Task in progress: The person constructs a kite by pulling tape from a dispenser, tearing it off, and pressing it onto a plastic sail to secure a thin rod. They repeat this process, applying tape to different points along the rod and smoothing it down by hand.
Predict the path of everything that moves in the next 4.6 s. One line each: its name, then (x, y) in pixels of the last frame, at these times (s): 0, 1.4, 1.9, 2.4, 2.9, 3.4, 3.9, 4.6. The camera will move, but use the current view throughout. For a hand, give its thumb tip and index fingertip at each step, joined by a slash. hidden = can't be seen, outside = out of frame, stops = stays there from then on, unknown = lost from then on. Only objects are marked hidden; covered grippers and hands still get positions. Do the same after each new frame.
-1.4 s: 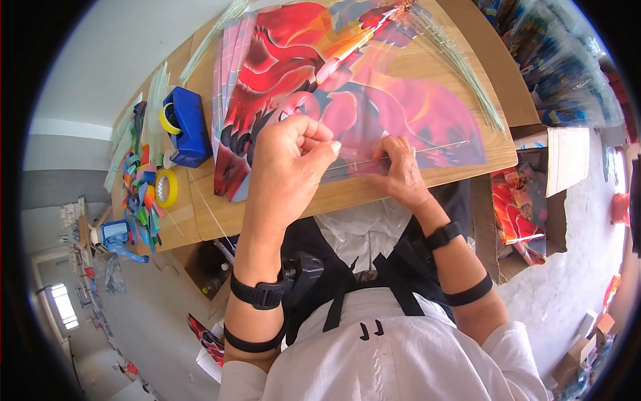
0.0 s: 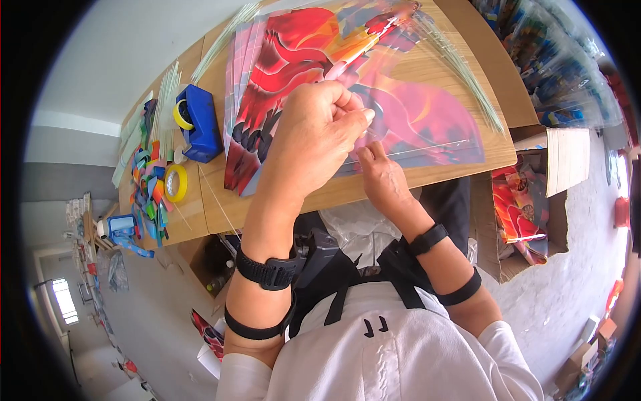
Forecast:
short strip of clear tape: (373, 120) (393, 110) (397, 110) (392, 112) (422, 123) (422, 123) (395, 125) (310, 171)
left hand: (371, 113)/(363, 116) (387, 105)/(379, 109) (392, 109)/(383, 112) (386, 111)/(378, 113) (419, 119)/(414, 108) (418, 119)/(410, 110) (392, 115)/(389, 112) (307, 171)/(303, 170)
right hand: (366, 167)/(363, 156) (365, 165)/(361, 153) (362, 164)/(364, 157) (364, 167)/(363, 159) (357, 174)/(360, 153) (367, 174)/(365, 154) (450, 158)/(453, 140) (428, 169)/(446, 137)

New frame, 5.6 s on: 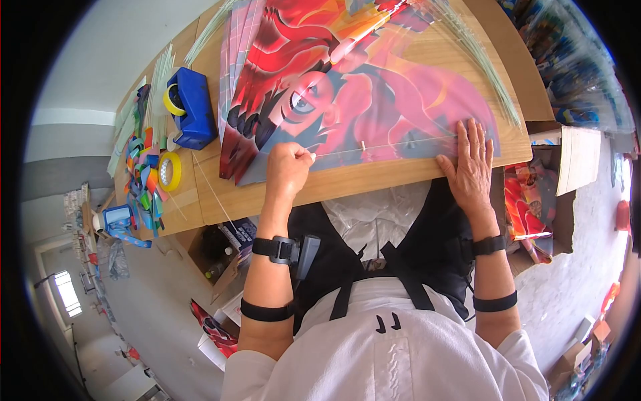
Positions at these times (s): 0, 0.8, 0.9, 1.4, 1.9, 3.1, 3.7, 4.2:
left hand: (312, 155)/(308, 158) (313, 154)/(308, 157) (314, 154)/(307, 158) (315, 154)/(308, 157) (311, 156)/(298, 157) (391, 176)/(371, 130) (354, 167)/(342, 130) (173, 135)/(174, 137)

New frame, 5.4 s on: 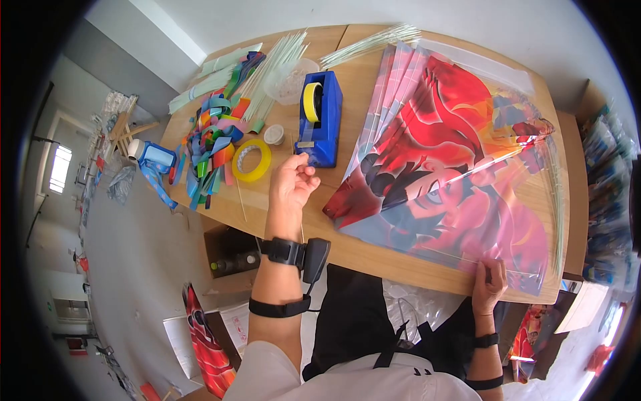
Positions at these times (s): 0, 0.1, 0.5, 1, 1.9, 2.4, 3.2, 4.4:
short strip of clear tape: (306, 153) (315, 168) (300, 135) (301, 152) (470, 253) (473, 255) (467, 257) (467, 257)
short strip of clear tape: hidden hidden (306, 129) (305, 144) (464, 236) (473, 240) (469, 232) (459, 254)
left hand: (305, 155)/(302, 158) (313, 163)/(309, 164) (301, 136)/(289, 124) (300, 152)/(289, 148) (465, 249)/(461, 235) (473, 252)/(470, 243) (467, 244)/(464, 234) (460, 245)/(456, 255)
right hand: (482, 264)/(484, 264) (482, 264)/(484, 264) (483, 264)/(484, 264) (482, 264)/(483, 264) (474, 284)/(485, 263) unknown

